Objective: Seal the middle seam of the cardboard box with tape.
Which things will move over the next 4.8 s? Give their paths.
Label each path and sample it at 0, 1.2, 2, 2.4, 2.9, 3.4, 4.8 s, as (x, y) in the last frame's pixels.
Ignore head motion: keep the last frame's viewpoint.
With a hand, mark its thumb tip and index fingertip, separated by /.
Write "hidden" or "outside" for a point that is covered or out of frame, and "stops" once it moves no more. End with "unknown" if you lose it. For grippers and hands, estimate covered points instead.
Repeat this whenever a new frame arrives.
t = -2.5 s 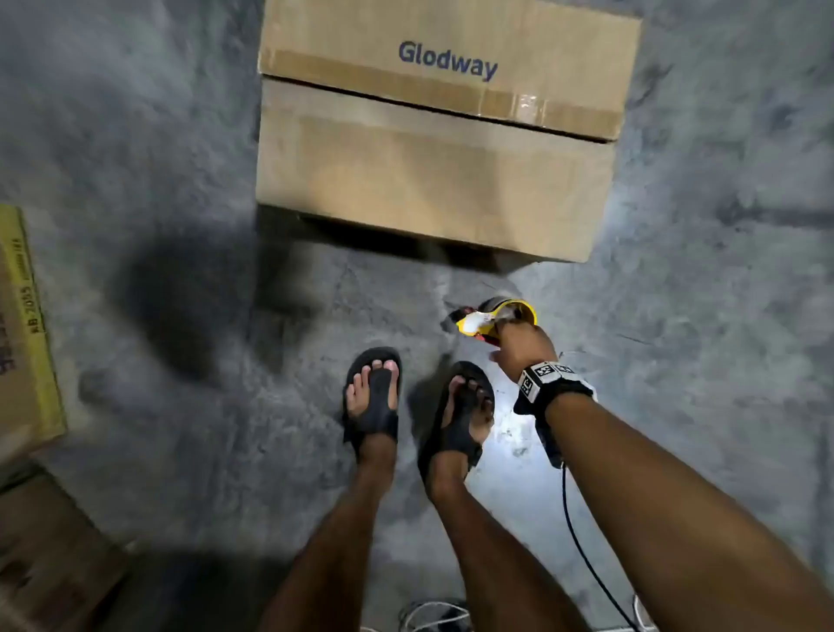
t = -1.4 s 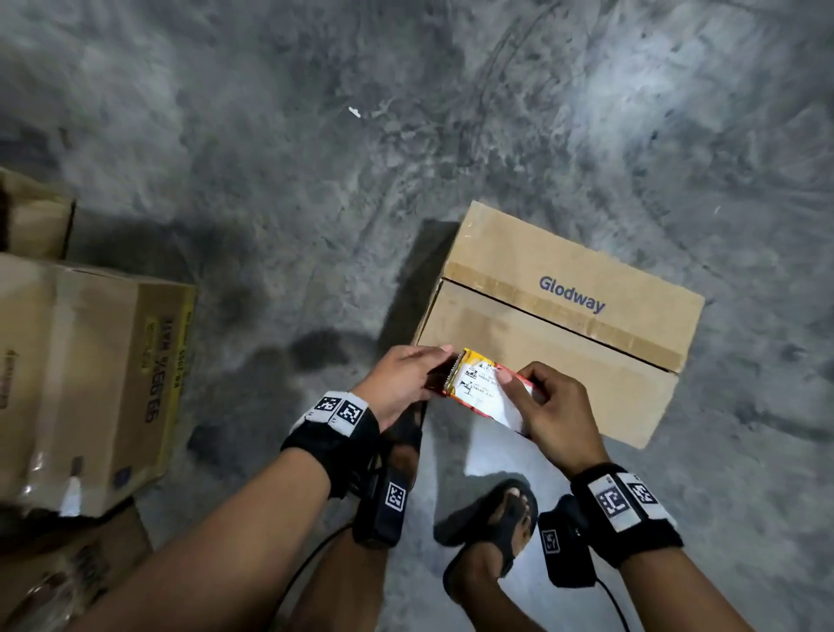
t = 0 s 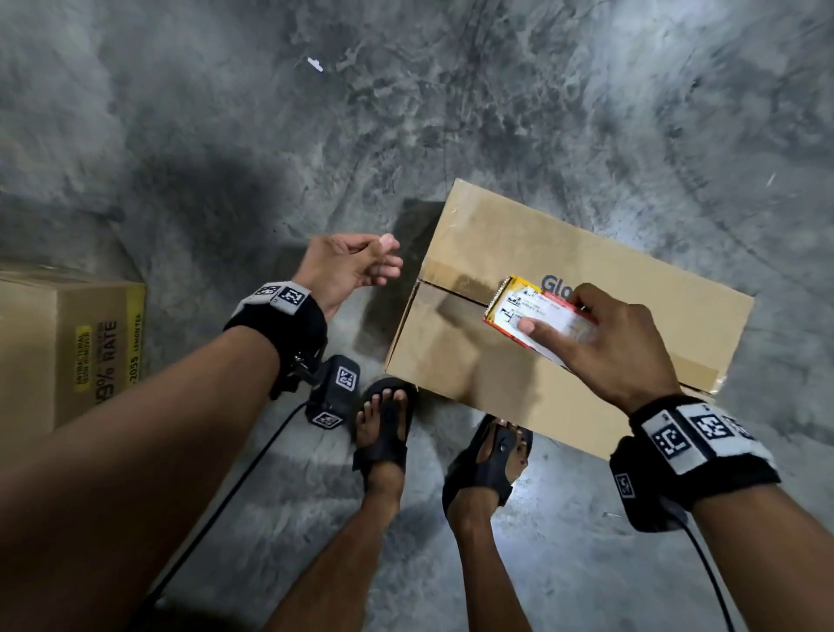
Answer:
red and yellow tape dispenser: (537, 319) (512, 311) (510, 316) (520, 322) (626, 363) (624, 362) (725, 416)
left hand: (389, 241)/(396, 250) (418, 243)/(429, 271) (469, 347)/(463, 266) (499, 373)/(465, 270) (494, 377)/(470, 268) (602, 420)/(568, 318) (593, 421)/(570, 317)
right hand: (526, 322)/(563, 321) (496, 309)/(535, 309) (505, 307)/(534, 302) (520, 314)/(537, 305) (628, 357)/(652, 356) (630, 355)/(647, 351) (741, 415)/(745, 412)

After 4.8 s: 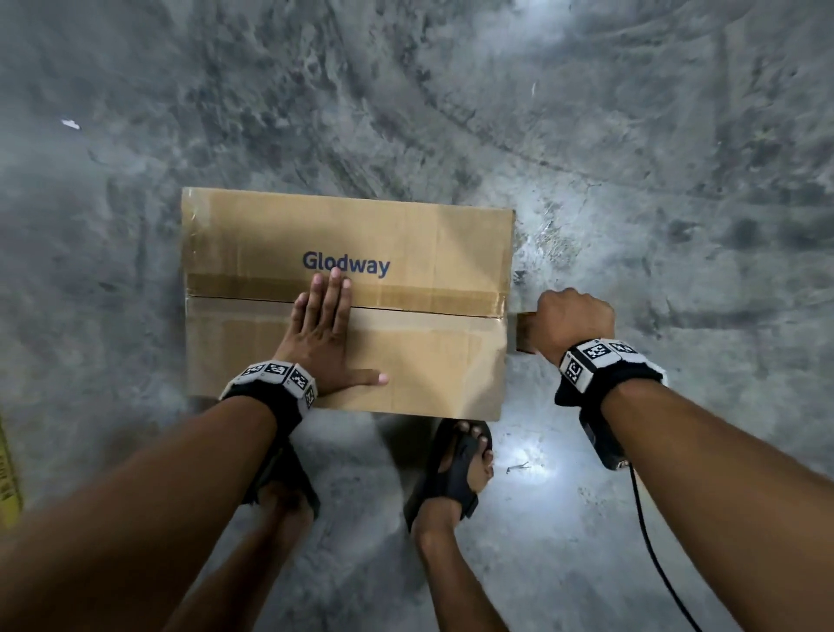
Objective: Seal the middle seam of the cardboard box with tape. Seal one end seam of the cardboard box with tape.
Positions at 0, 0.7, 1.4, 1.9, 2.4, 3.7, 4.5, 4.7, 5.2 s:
red and yellow tape dispenser: (528, 331) (484, 354) (495, 308) (506, 323) (505, 317) (501, 323) (490, 370) (492, 369) (491, 379)
left hand: (390, 378)/(343, 282) (445, 275)/(427, 321) (476, 259)/(479, 270) (514, 188)/(512, 191) (514, 199)/(509, 205) (506, 262)/(523, 227) (511, 299)/(517, 233) (505, 320)/(509, 255) (508, 326)/(513, 254)
right hand: (537, 325)/(547, 321) (478, 334)/(517, 366) (504, 288)/(511, 326) (516, 308)/(516, 340) (514, 300)/(512, 336) (509, 302)/(511, 336) (500, 356)/(507, 387) (501, 358)/(508, 390) (502, 373)/(510, 397)

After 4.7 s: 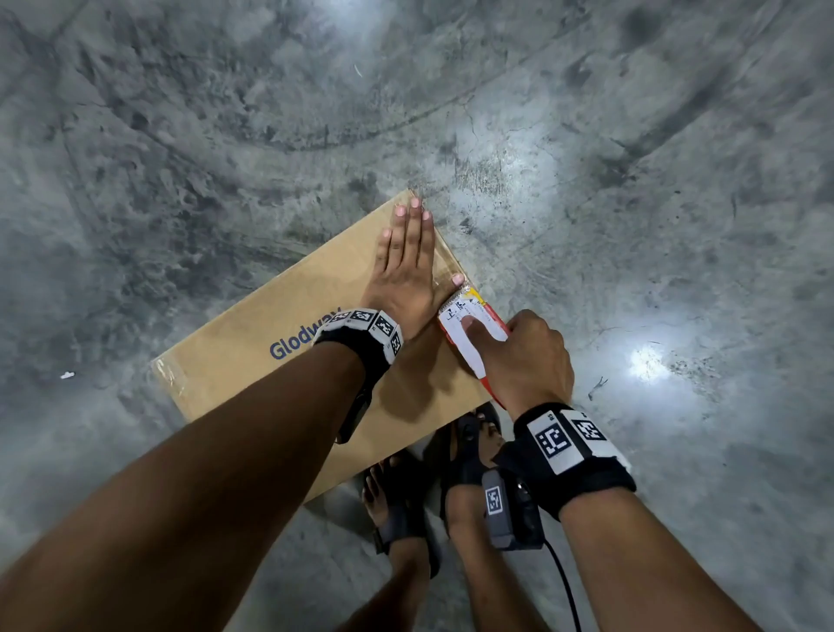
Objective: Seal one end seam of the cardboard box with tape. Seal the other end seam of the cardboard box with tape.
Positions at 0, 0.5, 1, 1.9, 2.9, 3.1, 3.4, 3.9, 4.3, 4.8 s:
red and yellow tape dispenser: (473, 328) (478, 337) (539, 433) (550, 451) (329, 534) (225, 569) (138, 539) (137, 432) (156, 448) (166, 446)
left hand: (460, 277)/(422, 221) (465, 280)/(423, 217) (464, 283)/(421, 217) (528, 396)/(485, 307) (311, 451)/(323, 485) (235, 500)/(241, 509) (158, 473)/(160, 482) (156, 375)/(158, 385) (140, 324)/(140, 332) (154, 328)/(153, 338)
right hand: (469, 315)/(504, 335) (479, 327)/(510, 339) (542, 425)/(565, 440) (555, 440)/(579, 455) (316, 537)/(367, 532) (214, 566)/(271, 575) (126, 536)/(175, 552) (124, 425)/(170, 440) (142, 438)/(191, 451) (152, 434)/(194, 451)

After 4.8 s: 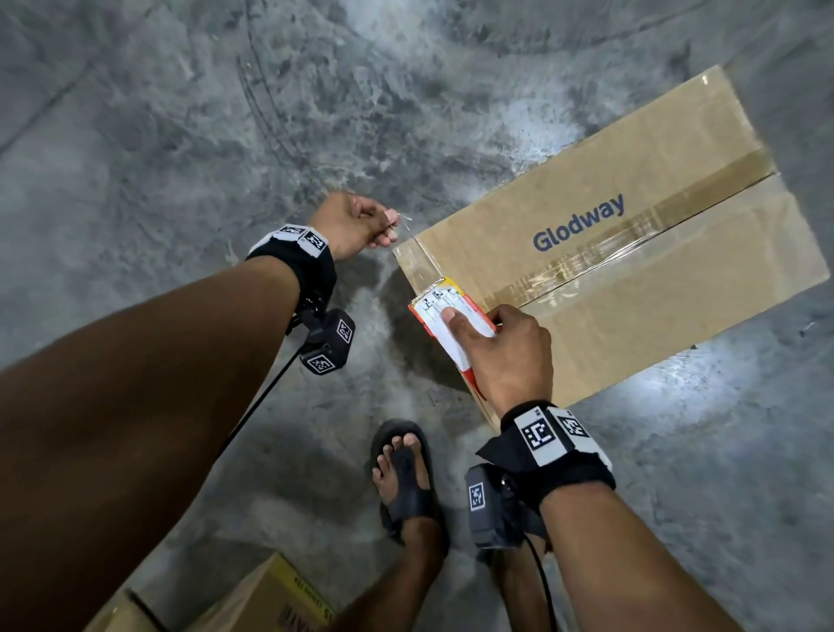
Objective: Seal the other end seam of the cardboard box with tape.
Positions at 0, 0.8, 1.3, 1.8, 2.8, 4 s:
red and yellow tape dispenser: (452, 324) (449, 326) (451, 327) (515, 420) (505, 411) (543, 480)
left hand: (395, 214)/(396, 223) (416, 226)/(400, 263) (430, 245)/(427, 244) (431, 246)/(423, 225) (483, 331)/(462, 279) (495, 337)/(465, 276)
right hand: (451, 305)/(474, 335) (446, 307)/(474, 336) (448, 311)/(477, 332) (514, 405)/(539, 433) (504, 397)/(530, 414) (545, 470)/(561, 479)

